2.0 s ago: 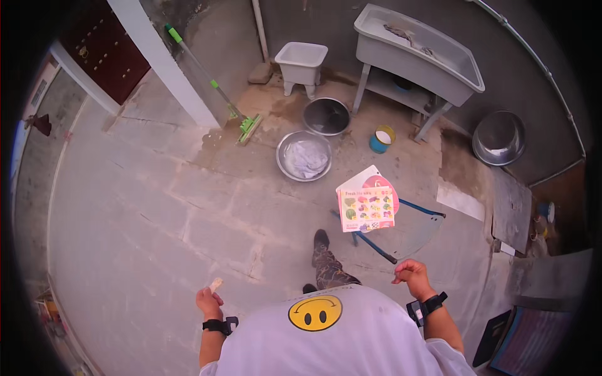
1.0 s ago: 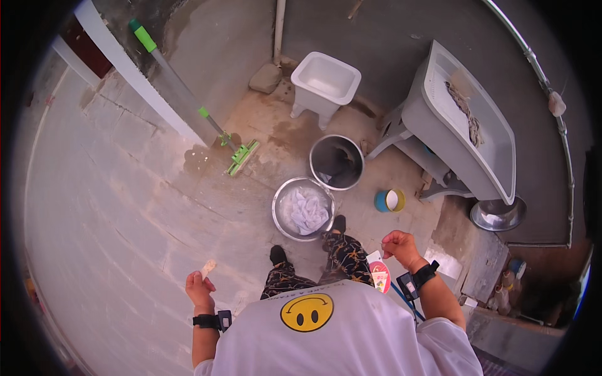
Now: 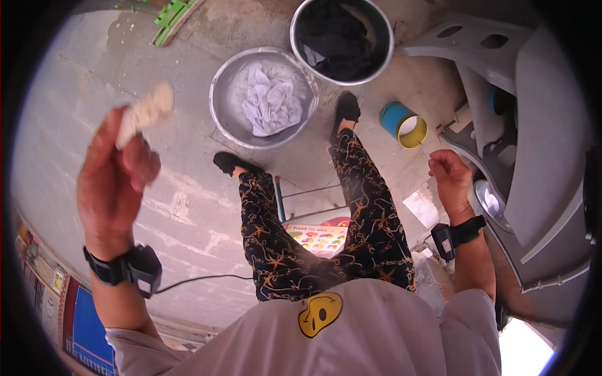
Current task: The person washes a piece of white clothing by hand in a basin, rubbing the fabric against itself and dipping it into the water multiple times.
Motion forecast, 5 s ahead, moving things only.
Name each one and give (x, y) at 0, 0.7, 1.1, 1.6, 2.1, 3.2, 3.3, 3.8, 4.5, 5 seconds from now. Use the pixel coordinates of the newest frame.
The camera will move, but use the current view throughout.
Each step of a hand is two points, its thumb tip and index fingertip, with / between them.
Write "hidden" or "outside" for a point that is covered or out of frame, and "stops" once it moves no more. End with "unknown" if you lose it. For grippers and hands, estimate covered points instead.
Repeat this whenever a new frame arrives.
cream soap bar: (145, 114) (236, 149) (244, 144) (246, 142) (256, 151) hidden hidden (271, 88) (297, 186) (283, 187)
white garment: (269, 101) (269, 101) (269, 101) (269, 101) (269, 101) (266, 92) (269, 87) (256, 124) (267, 188) (265, 193)
left hand: (106, 117)/(137, 104) (219, 154)/(230, 154) (225, 146)/(236, 146) (229, 143)/(240, 143) (263, 152)/(270, 147) (175, 200)/(181, 178) (179, 196)/(185, 173) (184, 185)/(186, 168) (172, 319)/(160, 311) outside
right hand: (431, 162)/(431, 157) (296, 131)/(293, 129) (298, 130)/(296, 128) (288, 113)/(283, 109) (271, 160)/(247, 149) (268, 128)/(273, 116) (272, 118)/(276, 109) (261, 102)/(265, 99) (272, 192)/(277, 190) (262, 196)/(265, 193)

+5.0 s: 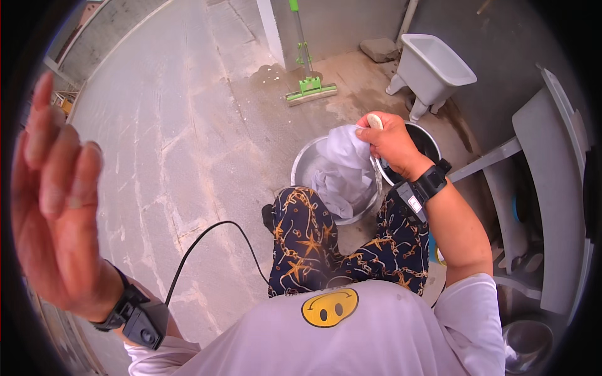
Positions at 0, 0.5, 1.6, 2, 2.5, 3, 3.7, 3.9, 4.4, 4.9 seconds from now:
cream soap bar: (375, 123) (367, 141) (333, 156) (319, 169) (346, 148) (322, 160) (365, 144) (380, 138) (362, 143) (371, 140)
white garment: (341, 171) (342, 166) (355, 157) (356, 160) (334, 168) (358, 162) (329, 167) (338, 157) (341, 156) (340, 162)
left hand: (34, 150)/(66, 82) (320, 159)/(331, 160) (334, 168)/(338, 160) (329, 170)/(333, 159) (330, 170)/(334, 160) (328, 169)/(332, 158) (309, 156)/(324, 148) (311, 152)/(320, 148) (347, 176)/(334, 140) (327, 154)/(337, 150)
right hand: (357, 130)/(360, 130) (349, 147)/(350, 147) (327, 158)/(329, 150) (320, 162)/(320, 152) (331, 153)/(331, 146) (326, 156)/(327, 149) (339, 151)/(336, 156) (361, 137)/(362, 136) (350, 140)/(346, 142) (355, 144)/(351, 141)

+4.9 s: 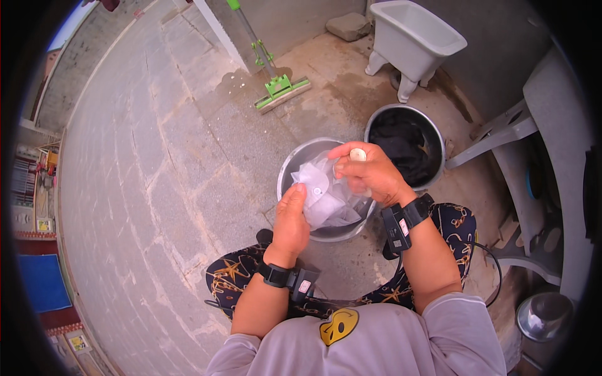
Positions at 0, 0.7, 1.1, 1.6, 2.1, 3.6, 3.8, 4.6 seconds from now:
cream soap bar: (358, 157) (359, 155) (360, 154) (361, 147) (363, 141) (323, 171) (303, 190) (346, 174)
white garment: (323, 195) (317, 184) (315, 187) (352, 179) (329, 186) (304, 191) (340, 182) (315, 193)
left hand: (303, 188)/(317, 175) (287, 183)/(306, 170) (291, 189)/(309, 171) (284, 191)/(324, 175) (292, 184)/(293, 171) (310, 194)/(329, 178) (300, 190)/(320, 174) (280, 185)/(302, 175)
right hand: (338, 167)/(332, 163) (340, 166)/(339, 161) (333, 158)/(333, 148) (297, 197)/(297, 179) (347, 141)/(334, 149) (311, 172)/(315, 164) (295, 193)/(302, 171) (337, 150)/(326, 153)

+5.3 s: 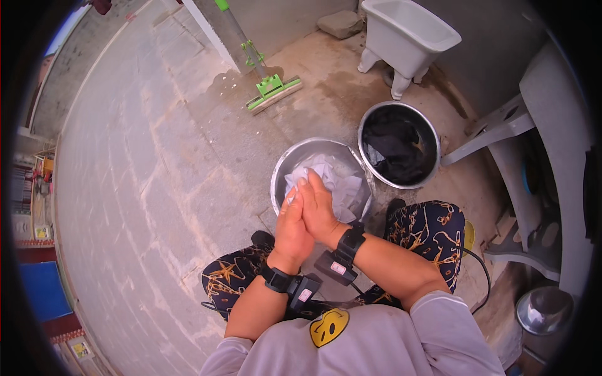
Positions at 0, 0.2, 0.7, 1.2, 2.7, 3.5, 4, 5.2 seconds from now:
cream soap bar: (324, 183) (320, 185) (306, 182) (323, 211) (297, 186) (343, 189) hidden hidden
white garment: (329, 182) (328, 179) (335, 184) (304, 188) (334, 184) (299, 187) (271, 200) (279, 198)
left hand: (299, 193)/(310, 182) (300, 193)/(308, 184) (305, 202)/(310, 188) (312, 205)/(319, 192) (298, 196)/(302, 185) (246, 188)/(261, 178) (210, 205)/(205, 206) (216, 204)/(210, 198)
right hand: (304, 179)/(305, 168) (312, 179)/(307, 175) (296, 176)/(297, 172) (323, 166)/(316, 168) (303, 175)/(300, 173) (346, 164)/(344, 162) (342, 180)/(347, 169) (340, 163)/(332, 165)

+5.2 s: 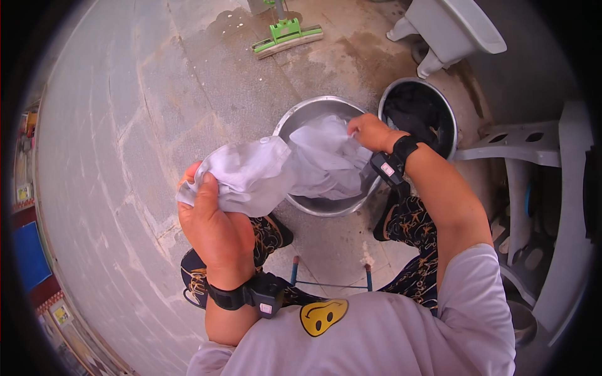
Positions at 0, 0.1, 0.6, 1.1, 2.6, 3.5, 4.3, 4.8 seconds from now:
cream soap bar: hidden hidden hidden hidden (434, 173) (460, 229) (332, 172) (361, 117)
white garment: (290, 167) (288, 169) (289, 170) (294, 170) (332, 157) (368, 147) (345, 138) (329, 145)
left hand: (210, 175)/(202, 164) (209, 175)/(199, 159) (230, 177)/(223, 168) (239, 175)/(230, 162) (286, 163)/(281, 150) (281, 128)/(346, 106) (332, 165)/(353, 137) (347, 155)/(365, 134)
right hand: (359, 134)/(349, 133) (359, 154)/(353, 157) (335, 180)/(327, 179) (336, 121)/(332, 119) (407, 122)/(388, 114) (462, 147)/(440, 131) (313, 169)/(317, 134) (341, 126)/(341, 114)

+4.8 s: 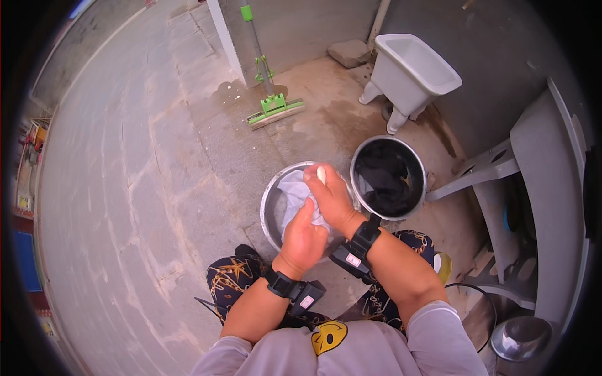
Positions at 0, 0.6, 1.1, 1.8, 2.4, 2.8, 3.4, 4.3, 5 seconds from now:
cream soap bar: (322, 175) (285, 201) (307, 172) (325, 154) (283, 198) (327, 162) (331, 161) (278, 238) (296, 195)
white garment: (299, 196) (325, 193) (306, 204) (312, 204) (335, 194) (315, 212) (308, 210) (319, 198) (324, 194)
left hand: (309, 200)/(324, 186) (280, 196)/(300, 178) (299, 194)/(321, 180) (310, 210)/(316, 187) (282, 198)/(303, 180) (307, 201)/(318, 188) (278, 205)/(284, 195) (298, 213)/(296, 200) (297, 204)/(303, 198)
right hand: (307, 182)/(309, 174) (276, 213)/(278, 183) (298, 182)/(300, 166) (311, 162)/(310, 154) (280, 208)/(282, 186) (314, 159)/(313, 151) (322, 167)/(316, 169) (278, 217)/(276, 205) (288, 200)/(282, 198)

